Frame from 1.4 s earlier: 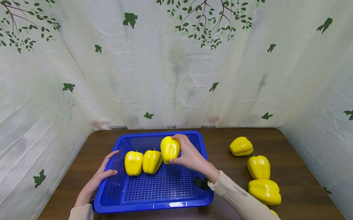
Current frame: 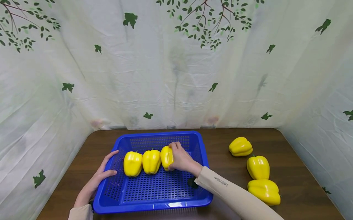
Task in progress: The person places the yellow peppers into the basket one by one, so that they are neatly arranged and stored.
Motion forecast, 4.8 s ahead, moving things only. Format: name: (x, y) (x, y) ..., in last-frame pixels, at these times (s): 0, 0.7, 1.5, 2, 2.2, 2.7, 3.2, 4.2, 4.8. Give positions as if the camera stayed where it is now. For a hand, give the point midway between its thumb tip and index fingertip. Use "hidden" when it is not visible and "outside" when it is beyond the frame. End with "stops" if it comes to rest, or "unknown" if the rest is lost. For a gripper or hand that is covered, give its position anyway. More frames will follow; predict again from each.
right hand: (163, 158) (163, 156) (164, 154) (172, 147) (177, 146) (195, 146) (222, 154) (246, 198) (261, 211)

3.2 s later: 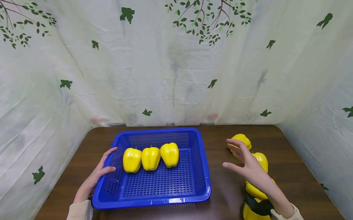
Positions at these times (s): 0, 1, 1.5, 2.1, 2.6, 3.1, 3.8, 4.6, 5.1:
yellow bell pepper: (253, 213) (253, 213) (253, 213) (260, 211) (256, 209) (245, 202) (232, 182) (215, 161) (202, 153)
right hand: (220, 151) (244, 195) (258, 207) (255, 210) (246, 207) (239, 200) (230, 177) (215, 160) (200, 151)

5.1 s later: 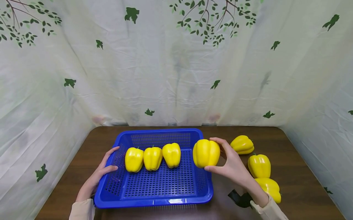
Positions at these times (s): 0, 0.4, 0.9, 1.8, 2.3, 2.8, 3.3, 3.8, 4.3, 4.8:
yellow bell pepper: (206, 153) (198, 152) (193, 152) (189, 151) (188, 152) (188, 152) (187, 152) (187, 152) (188, 156) (188, 156)
right hand: (202, 152) (194, 150) (186, 150) (182, 150) (180, 151) (180, 151) (180, 151) (181, 152) (182, 150) (184, 149)

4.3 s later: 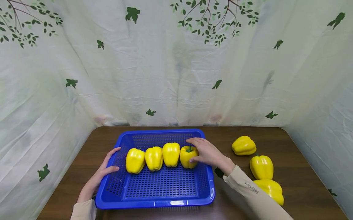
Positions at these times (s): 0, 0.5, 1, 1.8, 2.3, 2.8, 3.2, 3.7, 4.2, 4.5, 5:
yellow bell pepper: (271, 190) (271, 190) (271, 190) (271, 190) (271, 190) (271, 190) (271, 190) (271, 190) (270, 194) (264, 193) (254, 190)
right hand: (183, 151) (185, 150) (192, 150) (205, 156) (219, 164) (236, 172) (245, 178) (261, 185) (270, 191) (261, 190) (245, 188)

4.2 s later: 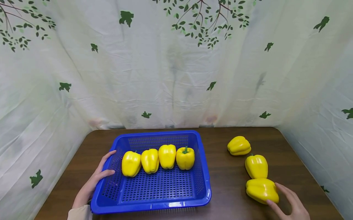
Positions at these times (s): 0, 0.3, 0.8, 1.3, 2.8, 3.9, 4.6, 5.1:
yellow bell pepper: (262, 191) (256, 189) (247, 187) (245, 186) (210, 169) (185, 175) (182, 179) (180, 181)
right hand: (265, 189) (256, 188) (241, 188) (239, 187) (208, 167) (181, 175) (177, 179) (174, 182)

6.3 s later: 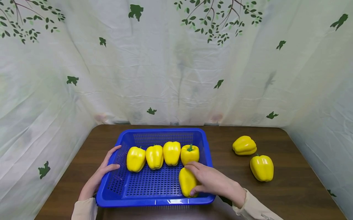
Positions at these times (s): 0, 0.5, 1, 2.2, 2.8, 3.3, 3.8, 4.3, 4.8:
right hand: (182, 180) (187, 177) (200, 172) (241, 171) (253, 170) (257, 168) stops

